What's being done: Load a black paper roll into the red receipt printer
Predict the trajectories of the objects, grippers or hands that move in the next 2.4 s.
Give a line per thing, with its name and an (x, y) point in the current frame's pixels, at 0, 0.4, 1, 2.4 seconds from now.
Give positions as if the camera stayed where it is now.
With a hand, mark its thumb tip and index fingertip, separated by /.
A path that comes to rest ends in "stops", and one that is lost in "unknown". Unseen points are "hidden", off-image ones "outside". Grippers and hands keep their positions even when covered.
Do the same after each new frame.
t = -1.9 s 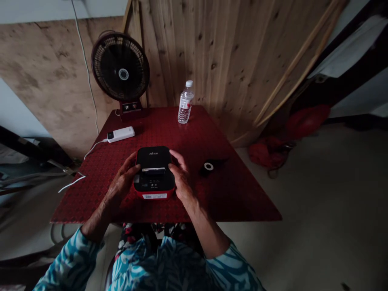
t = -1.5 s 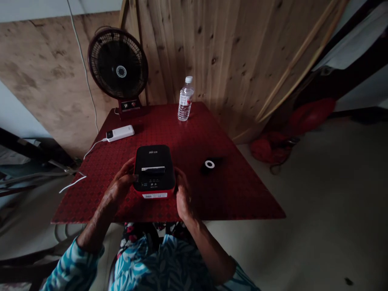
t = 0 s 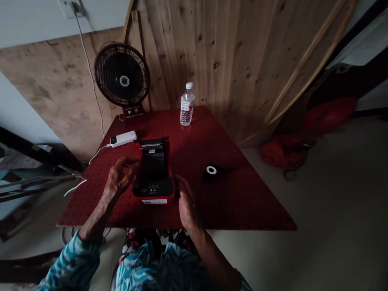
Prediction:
left hand: (142, 163)/(139, 161) (148, 170)/(149, 165) (152, 180)/(151, 176) (154, 169)/(160, 164)

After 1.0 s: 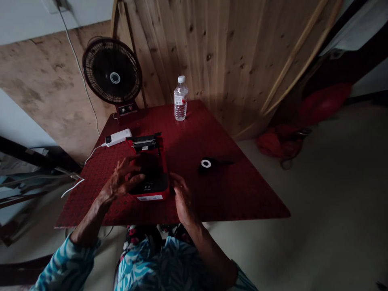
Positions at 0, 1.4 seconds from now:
left hand: (145, 178)/(144, 174) (148, 166)/(154, 161)

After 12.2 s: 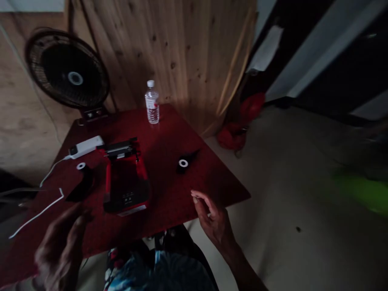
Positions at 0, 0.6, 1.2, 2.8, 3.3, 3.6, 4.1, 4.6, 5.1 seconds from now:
black paper roll with white core: (182, 166) (182, 166) (183, 164) hidden hidden (133, 253) (121, 184) (126, 174) (125, 178)
left hand: (80, 228)/(78, 211) (95, 207)/(98, 197) (85, 232)/(86, 219) unknown
right hand: (194, 198)/(188, 192) (191, 182)/(191, 174) (180, 166)/(184, 162) unknown

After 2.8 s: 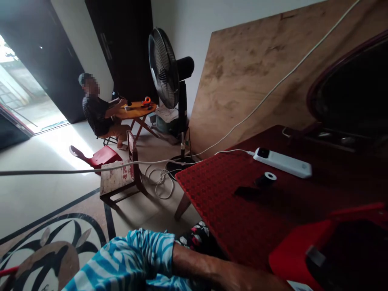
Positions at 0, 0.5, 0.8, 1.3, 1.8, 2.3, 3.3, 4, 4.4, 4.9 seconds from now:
red and black receipt printer: (336, 255) (336, 255) (336, 255) (336, 255) (336, 255) (336, 255) (336, 255) (365, 278) (343, 272) (346, 274)
black paper roll with white core: hidden hidden outside outside (360, 261) outside outside hidden hidden hidden

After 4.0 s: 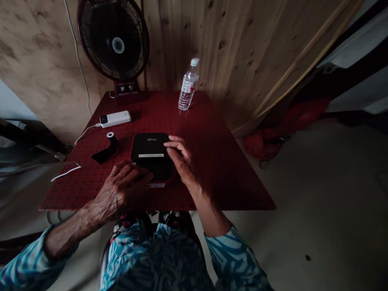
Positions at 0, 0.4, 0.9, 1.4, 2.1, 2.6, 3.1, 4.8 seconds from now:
black paper roll with white core: (112, 140) (112, 140) (112, 140) (112, 140) (112, 140) (112, 140) (112, 140) (132, 150)
black paper roll with white core: hidden hidden hidden hidden (152, 154) (153, 149) (152, 149) (210, 157)
left hand: (144, 186)/(156, 178) (133, 151)/(134, 142) (130, 159)/(136, 151) (133, 163)/(136, 153) (134, 163)/(136, 152) (148, 149)/(151, 152) (145, 150)/(155, 146) (135, 153)/(136, 146)
right hand: (168, 145)/(165, 146) (167, 150)/(167, 138) (176, 159)/(172, 147) (170, 179)/(173, 162) (179, 173)/(173, 163) (180, 172)/(174, 163) (178, 172)/(173, 164) (216, 156)/(226, 145)

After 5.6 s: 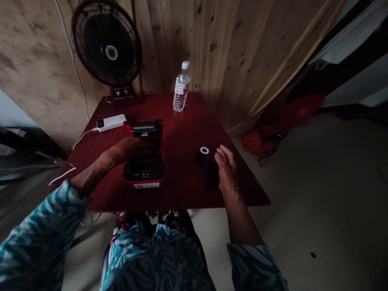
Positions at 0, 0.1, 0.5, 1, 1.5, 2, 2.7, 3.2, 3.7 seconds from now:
left hand: (146, 152)/(151, 154) (145, 150)/(149, 150) (139, 168)/(143, 168) (137, 186)/(145, 178) (133, 180)/(141, 175) (132, 156)/(132, 141) (128, 164)/(131, 148) (126, 156)/(129, 145) (145, 153)/(149, 153)
right hand: (215, 152)/(218, 146) (215, 152)/(218, 145) (217, 151)/(220, 146) (161, 121)/(158, 116) (162, 156)/(159, 144) (159, 153)/(160, 139) (169, 162)/(165, 155) stops

